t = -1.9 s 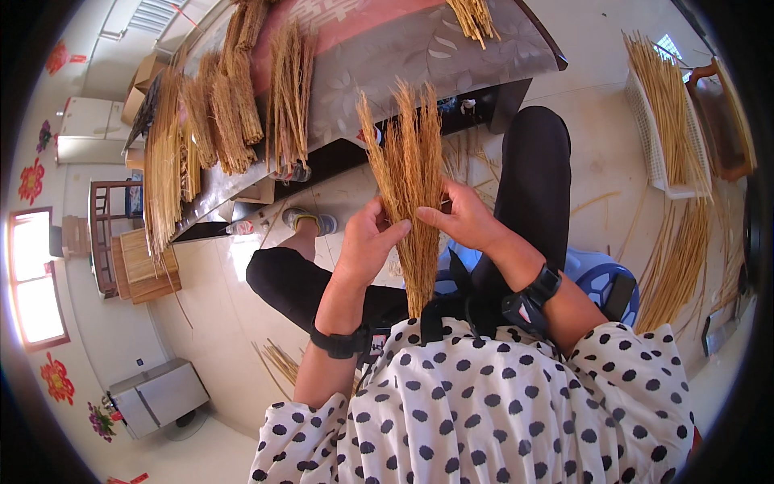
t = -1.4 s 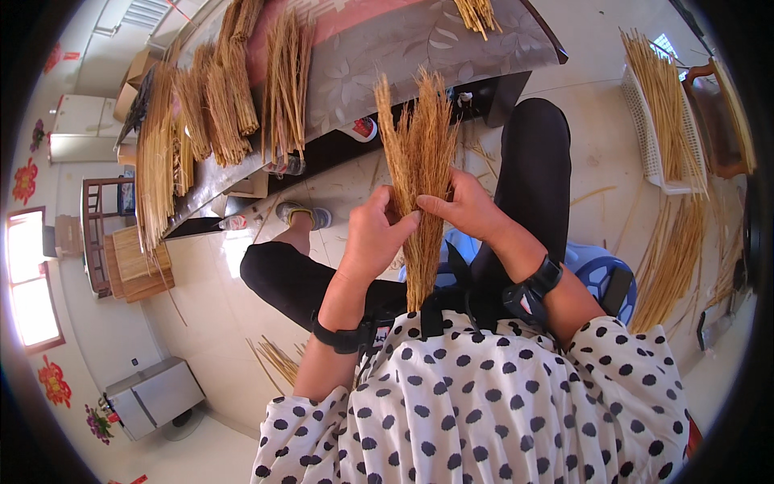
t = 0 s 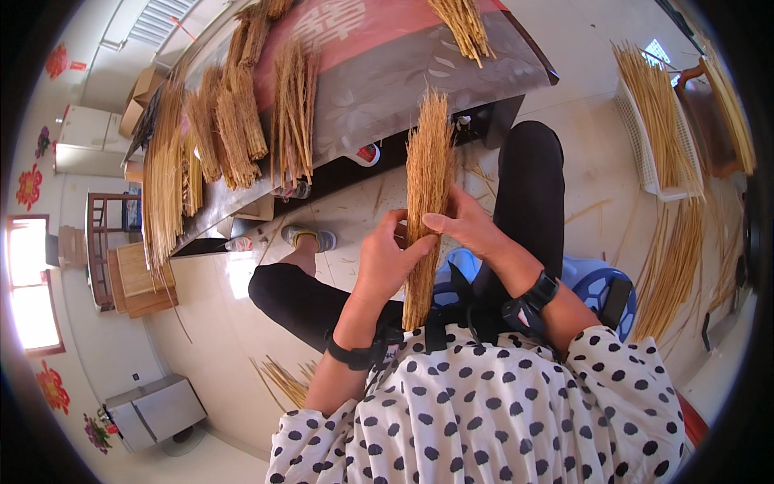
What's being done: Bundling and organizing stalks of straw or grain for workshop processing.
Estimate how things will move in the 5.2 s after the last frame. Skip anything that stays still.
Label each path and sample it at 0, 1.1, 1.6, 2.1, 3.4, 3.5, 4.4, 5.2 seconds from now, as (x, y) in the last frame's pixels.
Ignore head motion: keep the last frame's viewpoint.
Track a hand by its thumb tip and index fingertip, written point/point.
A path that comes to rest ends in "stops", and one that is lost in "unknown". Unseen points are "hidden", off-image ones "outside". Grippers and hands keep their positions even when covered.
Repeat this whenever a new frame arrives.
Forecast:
left hand: (430, 238)/(411, 217) (406, 235)/(411, 221) (413, 231)/(400, 218) (409, 231)/(407, 212) (428, 232)/(412, 205) (432, 238)/(421, 212) (421, 243)/(413, 226) (425, 238)/(414, 220)
right hand: (425, 216)/(420, 187) (421, 218)/(415, 193) (420, 219)/(415, 195) (423, 219)/(414, 196) (460, 175)/(428, 188) (460, 175)/(428, 188) (421, 218)/(418, 191) (424, 211)/(423, 190)

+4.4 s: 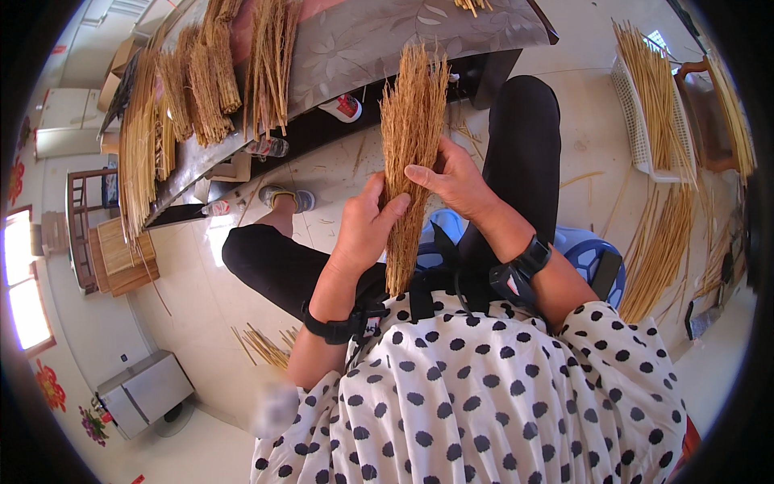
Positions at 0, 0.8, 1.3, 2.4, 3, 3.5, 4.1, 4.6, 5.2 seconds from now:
left hand: (405, 198)/(396, 180) (410, 193)/(398, 173) (392, 183)/(391, 171) (399, 205)/(399, 184) (406, 200)/(393, 184) (393, 188)/(397, 184) (398, 194)/(397, 183) (393, 188)/(401, 184) (399, 164)/(388, 151)

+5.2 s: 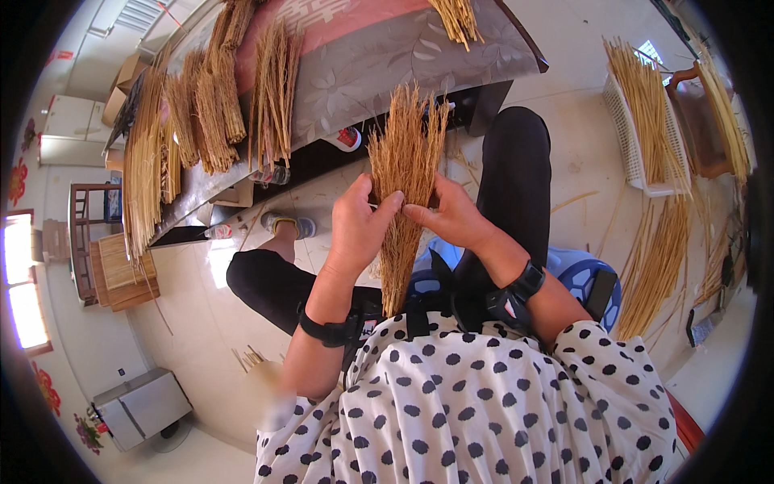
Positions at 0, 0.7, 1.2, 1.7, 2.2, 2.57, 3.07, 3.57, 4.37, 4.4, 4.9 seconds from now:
bundle of golden straw stalks: (403, 200) (402, 199) (405, 198) (405, 197) (400, 202) (401, 202) (400, 203) (402, 202) (406, 208) (406, 207) (418, 209)
left hand: (396, 196)/(386, 183) (385, 194)/(387, 180) (397, 232)/(406, 221) (414, 230)/(390, 210) (391, 217)/(399, 205) (386, 215)/(397, 202) (389, 216)/(398, 204) (396, 223)/(395, 213) (395, 226)/(391, 222) (397, 227)/(391, 223) (411, 234)/(392, 231)
right hand: (406, 210)/(403, 177) (404, 208)/(400, 174) (408, 202)/(404, 165) (404, 202)/(407, 162) (405, 201)/(402, 167) (404, 198)/(401, 169) (405, 197)/(401, 169) (404, 202)/(402, 167) (406, 206)/(402, 173) (407, 207)/(403, 173) (421, 180)/(424, 152)

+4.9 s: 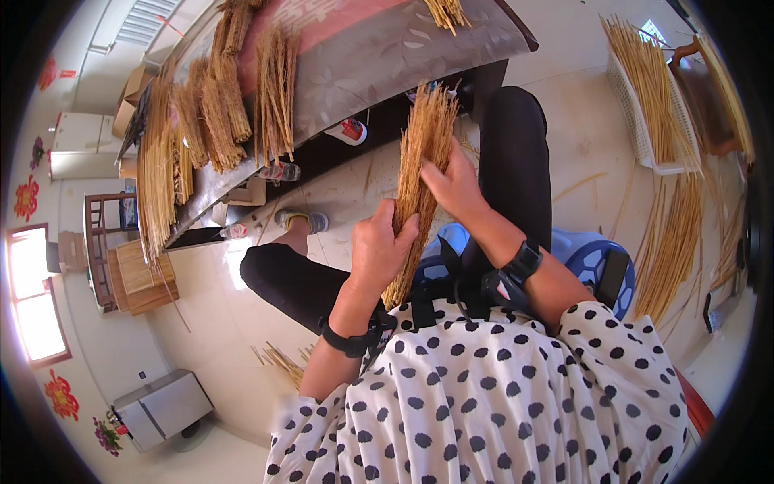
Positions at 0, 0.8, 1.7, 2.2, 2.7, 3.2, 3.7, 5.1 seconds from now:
bundle of golden straw stalks: (418, 194) (392, 193) (398, 193) (400, 192) (400, 190) (416, 191) (418, 189) (403, 198)
left hand: (412, 218)/(394, 217) (390, 211)/(380, 203) (385, 212)/(390, 205) (387, 212)/(390, 205) (390, 213)/(388, 205) (412, 217)/(399, 206) (412, 215)/(397, 202) (393, 211)/(394, 205)
right hand: (419, 165)/(421, 139) (397, 184)/(413, 147) (406, 193)/(409, 144) (409, 192)/(408, 142) (409, 192)/(408, 143) (412, 175)/(409, 154) (421, 159)/(417, 144) (408, 174)/(400, 155)

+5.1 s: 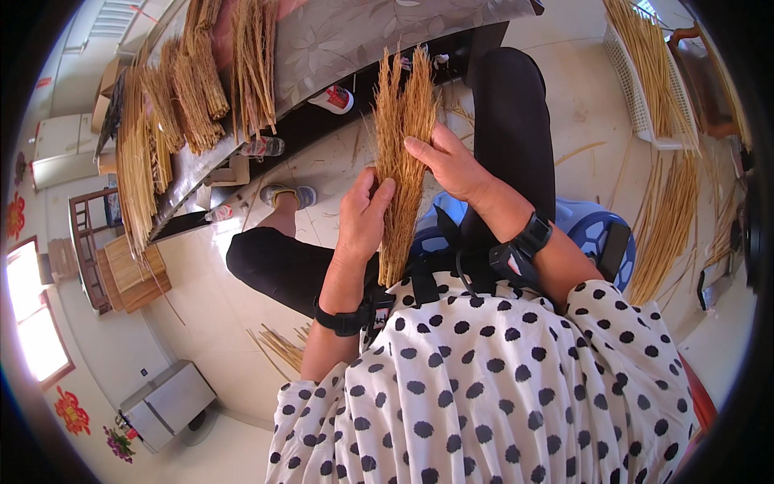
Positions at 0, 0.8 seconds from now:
bundle of golden straw stalks: (400, 167) (386, 156)
left hand: (390, 181)/(390, 175) (382, 177)/(366, 163)
right hand: (406, 141)/(396, 121) (392, 159)/(395, 130)

